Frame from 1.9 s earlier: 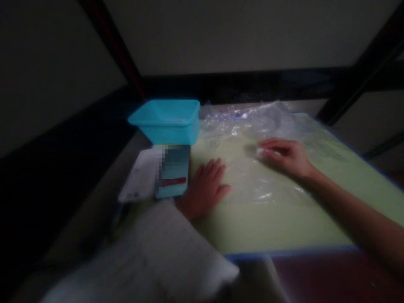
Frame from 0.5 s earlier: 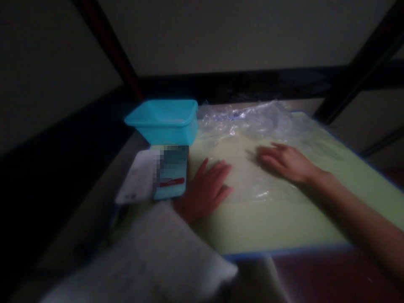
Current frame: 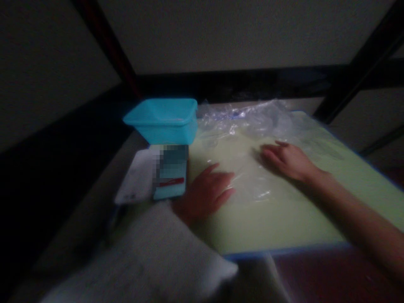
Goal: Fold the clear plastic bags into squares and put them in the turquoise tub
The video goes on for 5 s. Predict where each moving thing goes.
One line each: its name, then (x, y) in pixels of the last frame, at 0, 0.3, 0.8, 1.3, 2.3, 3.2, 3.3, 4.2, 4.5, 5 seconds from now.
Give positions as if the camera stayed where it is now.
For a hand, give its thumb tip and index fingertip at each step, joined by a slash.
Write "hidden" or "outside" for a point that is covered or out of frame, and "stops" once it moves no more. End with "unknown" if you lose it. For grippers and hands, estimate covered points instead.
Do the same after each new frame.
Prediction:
clear plastic bag: (250, 178) (250, 179) (256, 184) (251, 200) (246, 186) (244, 178) (244, 177) (244, 179) (244, 179) (245, 182)
left hand: (233, 190)/(235, 182) (239, 200)/(241, 190) (263, 257)/(265, 215) outside/(301, 266) (224, 174)/(222, 160) (252, 225)/(263, 206) (253, 228)/(262, 209) (265, 272)/(281, 229) (246, 207)/(251, 178) (258, 223)/(259, 183)
right hand: (264, 153)/(260, 156) (263, 154)/(257, 153) (252, 165)/(242, 158) (237, 205)/(217, 181) (265, 157)/(253, 152) (258, 162)/(249, 154) (259, 161)/(251, 152) unknown

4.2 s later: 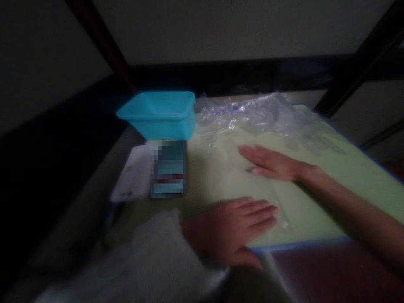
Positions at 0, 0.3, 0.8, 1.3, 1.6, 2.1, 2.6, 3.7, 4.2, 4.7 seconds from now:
clear plastic bag: (243, 175) (243, 175) (244, 179) (245, 181) stops
left hand: (265, 268)/(280, 225) (246, 203)/(251, 175) (258, 220)/(258, 179) (280, 273)/(289, 217) (288, 297)/(299, 232) outside/(309, 248) (276, 269)/(283, 217) (284, 282)/(291, 226) (282, 280)/(293, 226) (277, 269)/(292, 215)

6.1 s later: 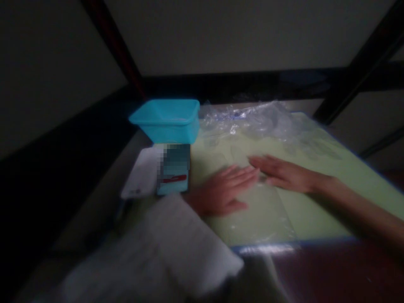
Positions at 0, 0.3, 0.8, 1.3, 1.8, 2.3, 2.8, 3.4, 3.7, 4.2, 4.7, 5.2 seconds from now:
clear plastic bag: (249, 185) (246, 180) (247, 180) (250, 184) (247, 188) (247, 189) (247, 189) (246, 186) (245, 173) (244, 165) stops
left hand: (249, 210)/(260, 180) (260, 243)/(275, 214) (260, 248)/(273, 213) (222, 162)/(237, 162) (220, 156)/(235, 177) (225, 159)/(240, 181) (226, 161)/(241, 181) (226, 160)/(240, 181) (217, 155)/(240, 179) (233, 165)/(237, 168) (231, 174)/(229, 167) (226, 179)/(220, 158)
right hand: (264, 184)/(249, 163) (264, 183)/(250, 162) (260, 167)/(249, 150) (284, 208)/(265, 175) (286, 248)/(265, 224) (286, 246)/(267, 227) (289, 247)/(268, 229) (277, 192)/(268, 195) (257, 156)/(254, 165) (249, 148)/(252, 158) (252, 146)/(253, 155) (250, 148)/(250, 144)

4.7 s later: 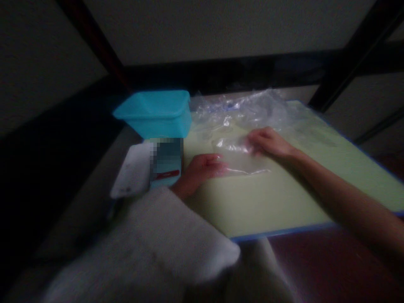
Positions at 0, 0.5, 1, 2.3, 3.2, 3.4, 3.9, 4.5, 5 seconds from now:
left hand: (226, 166)/(224, 159) (221, 171)/(214, 151) (220, 173)/(213, 151) (219, 174)/(212, 147) (244, 198)/(241, 168) (244, 200)/(241, 171) (244, 200)/(241, 172) (231, 167)/(229, 149) (232, 174)/(227, 155)
right hand: (246, 136)/(248, 146) (244, 139)/(244, 135) (250, 143)/(249, 127) (264, 167)/(266, 151) (257, 201)/(244, 167) (258, 202)/(245, 168) (259, 203)/(243, 171) (250, 170)/(242, 148) (250, 171)/(241, 148)

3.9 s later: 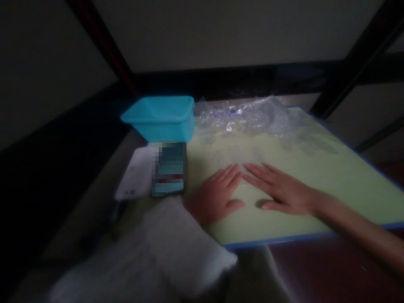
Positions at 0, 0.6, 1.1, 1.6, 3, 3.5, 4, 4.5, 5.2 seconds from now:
clear plastic bag: (241, 167) (239, 166) (238, 166) (239, 165) (243, 165) (243, 165) (241, 165) (241, 161) (256, 171)
left hand: (245, 206)/(243, 177) (233, 172)/(231, 154) (234, 179)/(229, 160) (230, 177)/(225, 156) (224, 192)/(227, 183) (224, 189)/(228, 183) (224, 187)/(226, 182) (218, 179)/(222, 179) (215, 165)/(217, 166)
right hand: (260, 209)/(244, 176) (252, 176)/(244, 154) (251, 177)/(243, 153) (255, 176)/(247, 151) (271, 183)/(274, 186) (270, 181)/(273, 187) unknown

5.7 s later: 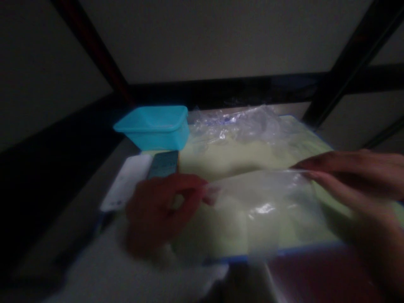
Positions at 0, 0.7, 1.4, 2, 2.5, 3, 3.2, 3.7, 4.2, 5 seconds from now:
clear plastic bag: (262, 209) (240, 183) (239, 186) (237, 187) stops
left hand: (199, 189)/(205, 188) (215, 175)/(210, 173) (212, 172)/(212, 170) (220, 182)/(222, 184) (236, 190)/(234, 169) (241, 199)/(231, 171) (241, 202)/(231, 171) (249, 223)/(247, 184) (255, 273)/(257, 209) (233, 194)/(228, 171)
right hand: (320, 177)/(299, 178) (254, 171)/(254, 166) (256, 166)/(254, 163) (285, 212)/(267, 205) (240, 202)/(230, 168) (241, 207)/(230, 168) (240, 210)/(230, 169) (252, 178)/(238, 156) (250, 180)/(236, 160) (237, 203)/(229, 170)

